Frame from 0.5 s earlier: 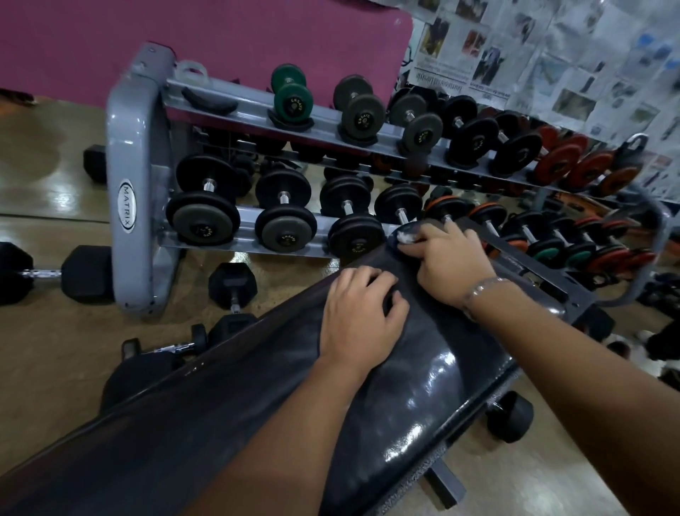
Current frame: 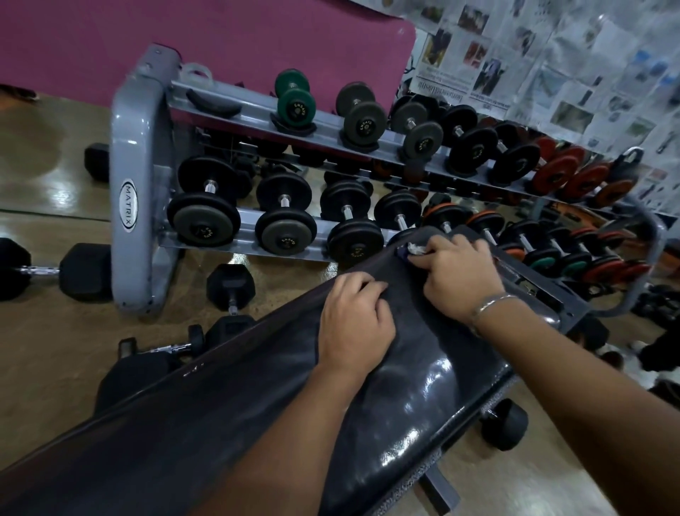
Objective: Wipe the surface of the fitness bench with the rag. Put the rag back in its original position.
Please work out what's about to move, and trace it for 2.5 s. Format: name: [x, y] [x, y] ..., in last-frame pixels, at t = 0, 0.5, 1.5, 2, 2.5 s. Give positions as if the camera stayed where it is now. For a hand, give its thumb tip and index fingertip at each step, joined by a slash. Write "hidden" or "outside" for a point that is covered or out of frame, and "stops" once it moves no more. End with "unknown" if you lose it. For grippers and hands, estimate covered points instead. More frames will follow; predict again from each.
dark patterned rag: [412, 250] [391, 251] [315, 343] outside outside
left hand: [376, 298]/[381, 285] [371, 301]/[375, 299] [198, 419]/[230, 416] outside outside
right hand: [425, 269]/[400, 253] [410, 264]/[382, 252] [334, 357]/[321, 346] outside unknown

